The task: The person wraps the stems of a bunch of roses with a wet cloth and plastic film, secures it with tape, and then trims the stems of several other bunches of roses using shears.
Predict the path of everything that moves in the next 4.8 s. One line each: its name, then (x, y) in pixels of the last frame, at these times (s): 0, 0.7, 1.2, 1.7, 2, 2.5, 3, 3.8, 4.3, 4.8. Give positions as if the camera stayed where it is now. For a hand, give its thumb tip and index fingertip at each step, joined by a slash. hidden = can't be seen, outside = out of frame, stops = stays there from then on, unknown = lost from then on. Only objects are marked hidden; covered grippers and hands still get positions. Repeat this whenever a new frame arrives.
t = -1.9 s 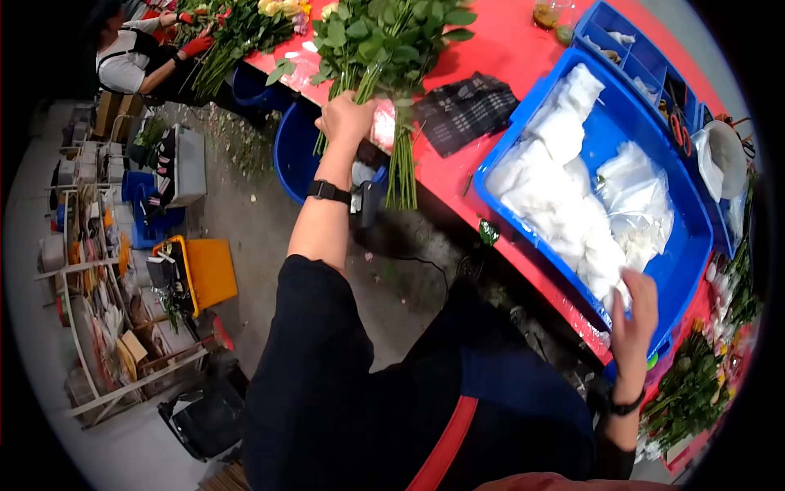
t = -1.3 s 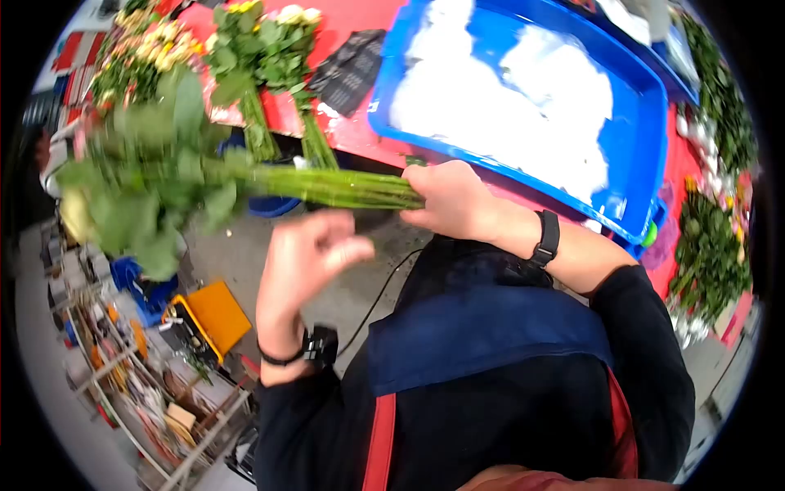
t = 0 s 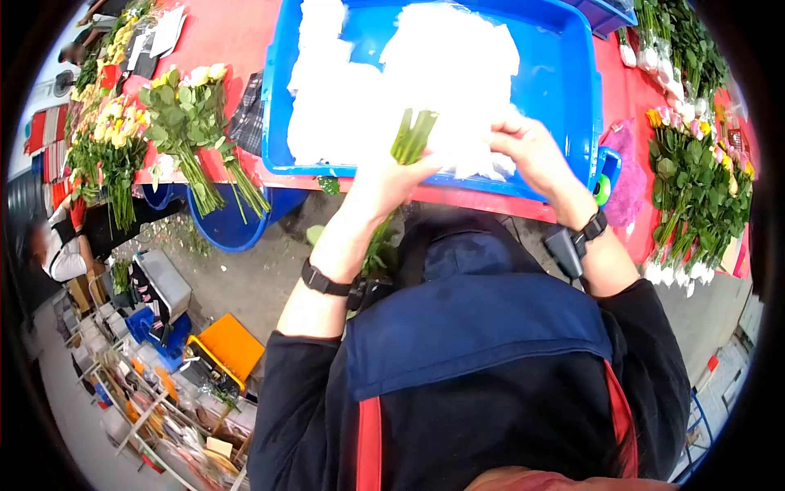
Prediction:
bunch of roses: (381, 233) (368, 229) (380, 256) (393, 252) (405, 239) (359, 221) (294, 236) (285, 240) (279, 249) (283, 262)
white wet cloth: (472, 145) (497, 144) (438, 149) (422, 160) (431, 143) (377, 116) (295, 118) (295, 138) (273, 140) (299, 172)
clear plastic film bag: hidden hidden hidden hidden hidden hidden hidden (388, 127) (367, 163) (334, 184)
left hand: (437, 161)/(429, 161) (393, 138)/(383, 139) (440, 189)/(430, 197) (411, 160)/(437, 179) (405, 141)/(433, 158) (367, 131)/(385, 147) (283, 134)/(307, 142) (289, 152)/(305, 166) (264, 157)/(284, 169) (289, 189)/(307, 192)
right hand: (486, 136)/(474, 127) (533, 113)/(517, 105) (446, 171)/(436, 131) (420, 180)/(405, 158) (418, 144)/(410, 136) (376, 112)/(364, 119) (399, 106)/(407, 97) (382, 101)/(384, 98) (359, 152)/(367, 154) (335, 170)/(337, 168)

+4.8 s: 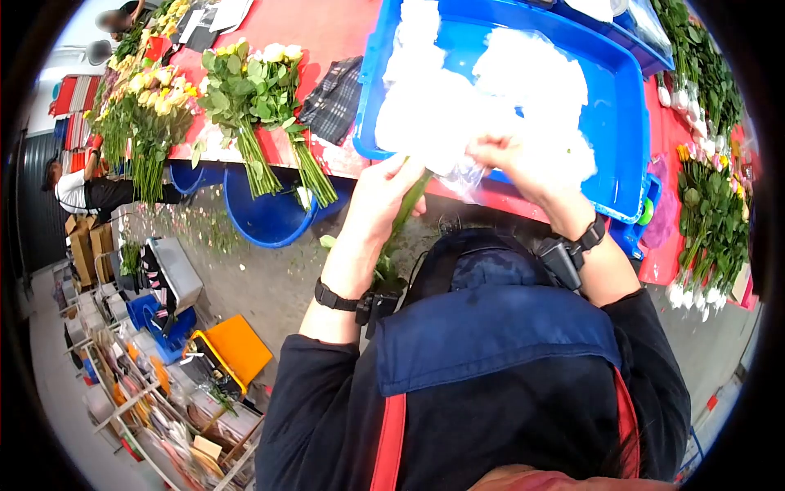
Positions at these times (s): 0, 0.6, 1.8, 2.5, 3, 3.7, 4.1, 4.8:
bunch of roses: (392, 239) (361, 237) (545, 274) (610, 318) (584, 307) (572, 305) (529, 302) (517, 328)
white wet cloth: (429, 147) (386, 126) (606, 226) (662, 306) (657, 253) (642, 260) (632, 260) (611, 260)
clear plastic film bag: (461, 166) (392, 151) (599, 230) (657, 307) (652, 254) (637, 262) (627, 263) (605, 264)
left hand: (419, 161)/(430, 170) (380, 134)/(390, 135) (593, 258)/(581, 244) (642, 325)/(633, 318) (634, 275)/(625, 264) (618, 282)/(609, 274) (588, 274)/(581, 271) (580, 290)/(569, 283)
right hand: (468, 152)/(464, 152) (402, 213)/(404, 199) (591, 296)/(590, 289) (645, 301)/(655, 288) (636, 287)/(635, 282) (614, 280)/(614, 277) (625, 291)/(619, 300) (608, 322)/(604, 330)

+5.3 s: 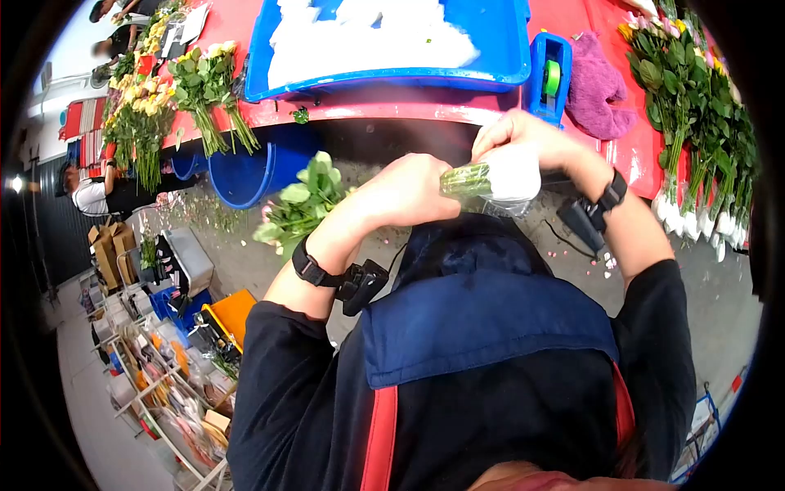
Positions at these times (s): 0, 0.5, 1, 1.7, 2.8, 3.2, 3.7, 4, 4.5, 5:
bunch of roses: (350, 203) (379, 195) (555, 28) (692, 120) hidden hidden hidden hidden hidden hidden
bunch of roses: hidden hidden hidden hidden (157, 115) (171, 129) (214, 161) (245, 168) (261, 177) (256, 175)
white wet cloth: (512, 173) (520, 132) hidden hidden hidden hidden hidden hidden hidden hidden
clear plastic film bag: (503, 180) (512, 137) hidden hidden hidden hidden hidden hidden hidden hidden
left hand: (447, 205)/(439, 196) (475, 170)/(454, 158) (644, 199)/(647, 189) (299, 96)/(297, 93) (172, 110)/(173, 109) (184, 154)/(181, 158) (267, 161)/(270, 154) (296, 149)/(289, 151) (287, 147)/(286, 147) (280, 147)/(279, 142)
right hand: (487, 166)/(475, 161) (492, 171)/(485, 185) (617, 204)/(624, 202) (677, 181)/(695, 175) (205, 118)/(207, 91) (219, 142)/(228, 142) (278, 127)/(267, 109) (284, 125)/(289, 123) (263, 103)/(265, 100) (242, 109)/(252, 105)

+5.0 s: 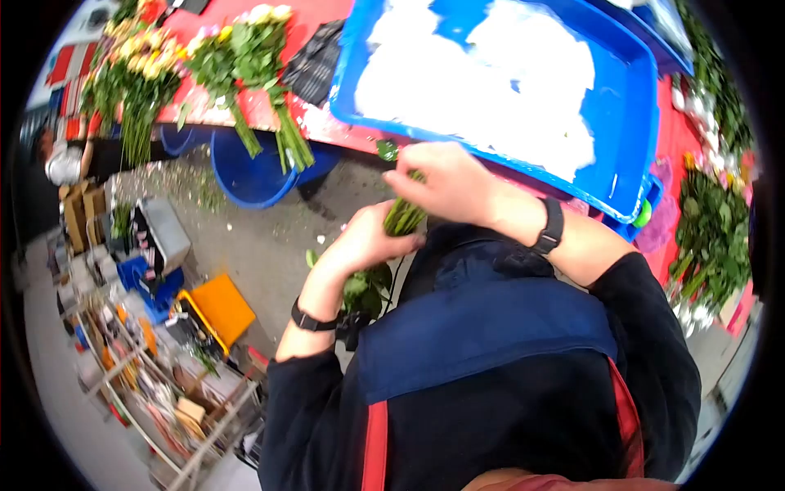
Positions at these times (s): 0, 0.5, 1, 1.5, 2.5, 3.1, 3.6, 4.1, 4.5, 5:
bunch of roses: (374, 258) (383, 233) (417, 194) (420, 201) (438, 201) (422, 200) (436, 189) (423, 189) (443, 187) (458, 190)
white wet cloth: hidden hidden (536, 117) (541, 130) (552, 139) (546, 137) (503, 116) (490, 96) (472, 89) (492, 90)
left hand: (420, 235)/(407, 218) (424, 188)/(411, 193) (473, 143)/(454, 156) (475, 150)/(475, 143) (488, 154)/(480, 156) (469, 140)/(457, 149) (481, 117)/(473, 118) (471, 125)/(457, 128) (496, 134)/(491, 123) (472, 97)/(498, 119)
right hand: (393, 181)/(408, 178) (496, 107)/(509, 97) (549, 86)/(547, 85) (556, 113)/(553, 102) (568, 125)/(568, 113) (573, 91)/(558, 84) (537, 95)/(522, 89) (546, 78)/(550, 48) (468, 105)/(462, 62) (482, 98)/(468, 86)

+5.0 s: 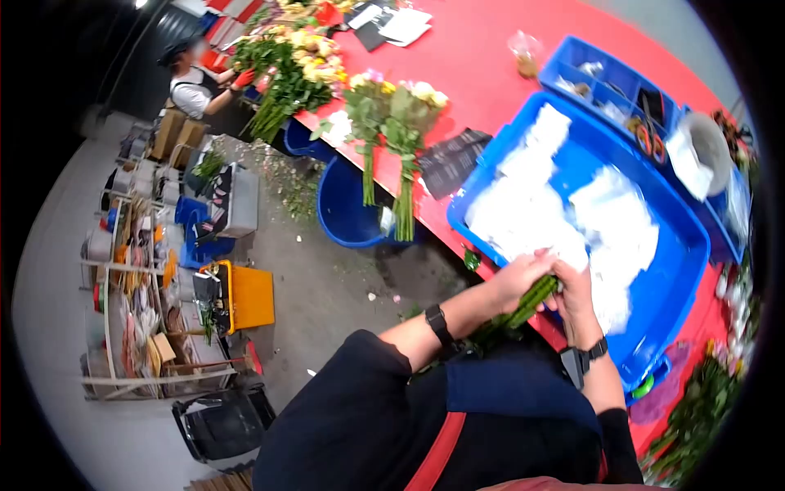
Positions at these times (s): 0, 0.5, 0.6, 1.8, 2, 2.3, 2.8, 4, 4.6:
bunch of roses: (509, 317) (507, 308) (494, 308) (466, 284) (477, 286) (478, 285) (457, 305) (466, 338) (530, 429)
white wet cloth: (564, 255) (557, 244) (544, 235) (507, 219) (532, 238) (532, 235) (524, 264) (553, 282) (606, 408)
clear plastic film bag: hidden hidden hidden (568, 252) (541, 257) (543, 260) (521, 271) (537, 299) (600, 410)
left hand: (550, 255)/(560, 277) (540, 269)/(548, 275) (530, 257)/(534, 268) (509, 241)/(514, 247) (525, 244)/(532, 248) (527, 240)/(526, 248) (506, 270)/(512, 275) (518, 320)/(526, 308) (579, 430)/(577, 418)
right hand: (554, 261)/(550, 246) (538, 253)/(530, 249) (540, 243)/(529, 238) (589, 239)/(589, 234) (556, 253)/(555, 249) (562, 273)/(562, 268) (517, 280)/(518, 275) (479, 351)/(490, 334) (553, 433)/(551, 432)

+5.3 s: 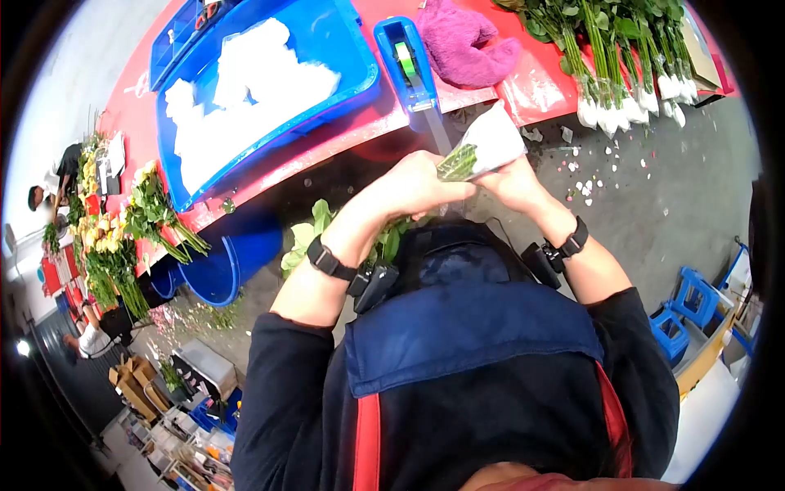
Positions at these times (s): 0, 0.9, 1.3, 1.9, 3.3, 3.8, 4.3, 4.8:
bunch of roses: (380, 227) (287, 265) (308, 262) (341, 141) hidden hidden hidden hidden
bunch of roses: (162, 209) (162, 209) (162, 209) hidden (163, 209) (144, 221) (155, 270) (210, 250)
white wet cloth: (494, 139) (449, 153) (427, 161) hidden hidden hidden hidden hidden
clear plastic film bag: (487, 145) (443, 162) (423, 171) hidden hidden hidden hidden hidden
left hand: (467, 195)/(453, 200) (383, 187)/(379, 187) (395, 219)/(384, 216) (485, 129)/(476, 127) (175, 225)/(179, 225) (147, 227)/(149, 223) (186, 247)/(179, 222) (201, 210)/(204, 209)
right hand: (467, 168)/(461, 154) (358, 161)/(361, 178) (418, 169)/(404, 163) (510, 143)/(510, 127) (229, 117)/(223, 109) (159, 259)/(167, 254) (192, 251)/(199, 245) (249, 140)/(254, 133)

